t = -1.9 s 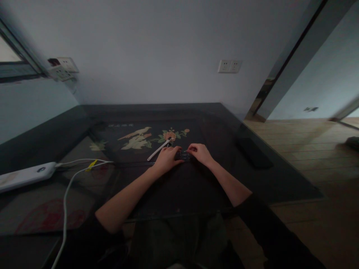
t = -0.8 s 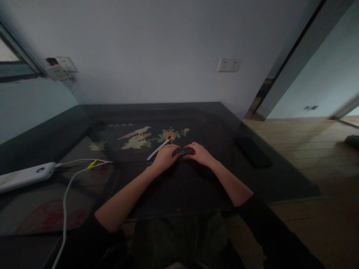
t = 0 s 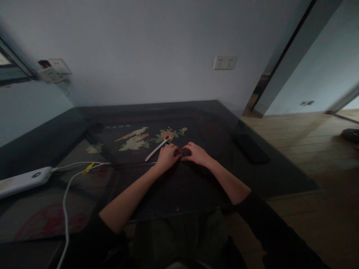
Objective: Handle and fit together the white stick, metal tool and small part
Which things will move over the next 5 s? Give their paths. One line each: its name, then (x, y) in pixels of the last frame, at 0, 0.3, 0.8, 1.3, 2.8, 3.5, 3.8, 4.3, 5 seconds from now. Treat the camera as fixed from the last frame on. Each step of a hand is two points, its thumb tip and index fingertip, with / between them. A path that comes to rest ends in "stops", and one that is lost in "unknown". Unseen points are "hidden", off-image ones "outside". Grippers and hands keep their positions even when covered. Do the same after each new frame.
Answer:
small razor cartridge: hidden hidden hidden hidden (179, 149) (180, 145) (181, 146) (173, 141) (160, 139)
left hand: (180, 155)/(180, 154) (180, 155)/(180, 154) (180, 155)/(179, 153) (181, 155)/(180, 154) (180, 149)/(178, 151) (177, 143)/(183, 149) (178, 144)/(184, 148) (171, 137)/(175, 142) (164, 134)/(161, 137)
right hand: (181, 160)/(181, 152) (181, 160)/(181, 152) (181, 160)/(181, 152) (181, 160)/(181, 152) (181, 151)/(178, 150) (180, 146)/(180, 144) (180, 146)/(180, 146) (188, 138)/(184, 143) (161, 147)/(169, 148)

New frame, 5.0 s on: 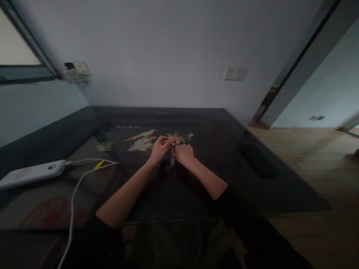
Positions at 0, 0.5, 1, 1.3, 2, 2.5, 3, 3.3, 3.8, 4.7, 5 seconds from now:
metal razor handle: (173, 152) (175, 150) (201, 145) (200, 144) (196, 152) (196, 152) (196, 152) (197, 154) (196, 154) (195, 152) (196, 151)
small razor cartridge: (169, 143) (169, 142) (183, 147) (184, 147) (187, 151) (187, 152) (188, 152) (188, 152) (188, 154) (187, 152) (188, 151)
left hand: (173, 138)/(169, 141) (173, 138)/(170, 140) (186, 151)/(183, 145) (186, 152)/(183, 144) (188, 157)/(188, 145) (189, 159)/(189, 146) (189, 159)/(189, 147) (189, 159)/(189, 147) (190, 160)/(189, 148) (188, 158)/(187, 147) (188, 157)/(188, 145)
right hand: (169, 150)/(175, 152) (173, 150)/(176, 149) (201, 144)/(196, 148) (200, 148)/(195, 148) (196, 152)/(192, 153) (196, 153)/(192, 153) (196, 153)/(192, 154) (196, 154)/(192, 154) (196, 155)/(191, 156) (196, 153)/(192, 153) (196, 153)/(192, 152)

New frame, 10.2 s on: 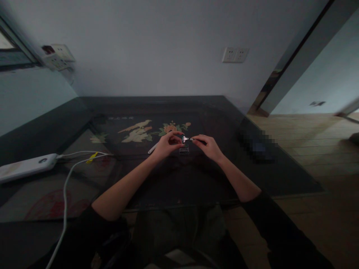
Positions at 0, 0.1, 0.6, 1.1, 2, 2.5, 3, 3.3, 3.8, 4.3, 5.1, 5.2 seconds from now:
white stick: (152, 149) (152, 149) (152, 149) (152, 149) (163, 139) (164, 143) (171, 146) (172, 146) (174, 146) (180, 146) (200, 143) (199, 143)
metal razor handle: (191, 139) (191, 139) (190, 139) (190, 138) (187, 145) (188, 145) (189, 144) (198, 140) (204, 145) stops
small razor cartridge: (183, 139) (182, 139) (182, 139) (182, 138) (179, 144) (180, 143) (180, 143) (193, 136) (200, 137) stops
left hand: (184, 146)/(183, 135) (184, 146)/(183, 135) (183, 145)/(183, 135) (164, 132)/(164, 131) (162, 142)/(161, 141) (166, 141)/(166, 141) (174, 145)/(175, 142) (174, 143)/(176, 143) (176, 144)/(177, 143) (182, 144)/(184, 143) (199, 144)/(197, 140) (198, 145)/(197, 141)
right hand: (192, 140)/(189, 140) (192, 140)/(189, 140) (192, 141)/(188, 141) (193, 140)/(190, 139) (188, 148)/(188, 147) (189, 148)/(189, 147) (190, 148)/(190, 146) (198, 141)/(200, 139) (204, 142)/(204, 141) stops

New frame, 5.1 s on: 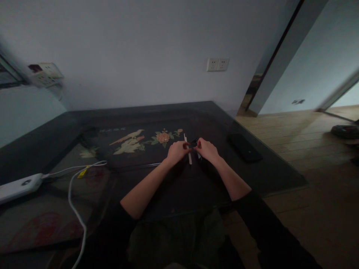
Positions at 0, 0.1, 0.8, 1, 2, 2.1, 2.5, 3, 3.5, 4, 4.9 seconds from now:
white stick: (188, 149) (188, 149) (187, 153) (186, 153) (176, 155) stops
metal razor handle: (197, 150) (197, 150) (195, 151) (195, 151) (193, 147) stops
left hand: (191, 149)/(189, 145) (190, 150)/(189, 147) (190, 152)/(187, 149) (188, 152)/(186, 150) (172, 154)/(173, 148) (175, 159)/(174, 149) (177, 162)/(175, 154) (174, 164)/(173, 155) (174, 164)/(173, 155) (174, 164)/(173, 156) (170, 156)/(172, 154)
right hand: (195, 148)/(198, 147) (195, 150)/(197, 148) (194, 149)/(194, 148) (193, 149)/(194, 148) (179, 148)/(179, 149) (178, 149)/(177, 151) (179, 153)/(177, 154) (177, 155)/(176, 155) (178, 154)/(176, 156) (175, 156)/(176, 156) (174, 155)/(175, 157)

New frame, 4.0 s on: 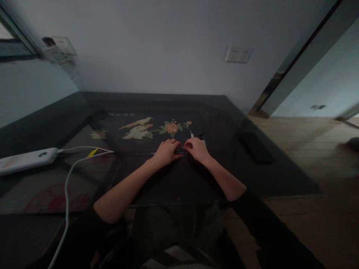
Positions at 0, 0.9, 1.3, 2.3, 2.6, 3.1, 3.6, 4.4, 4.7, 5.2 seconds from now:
left hand: (181, 155)/(181, 148) (179, 147)/(181, 145) (180, 146)/(184, 142) (183, 143)/(183, 140) (181, 139)/(182, 137) (179, 145)/(181, 145) (179, 149)/(181, 146) (179, 149)/(180, 144) (183, 144)/(183, 139) (182, 144)/(183, 140)
right hand: (183, 148)/(184, 148) (183, 147)/(183, 148) (187, 137)/(186, 143) (182, 141)/(182, 142) (184, 141)/(185, 143) (184, 146)/(185, 148) (184, 150)/(185, 151) (182, 156)/(183, 147) (181, 150)/(182, 141) (179, 150)/(179, 140)

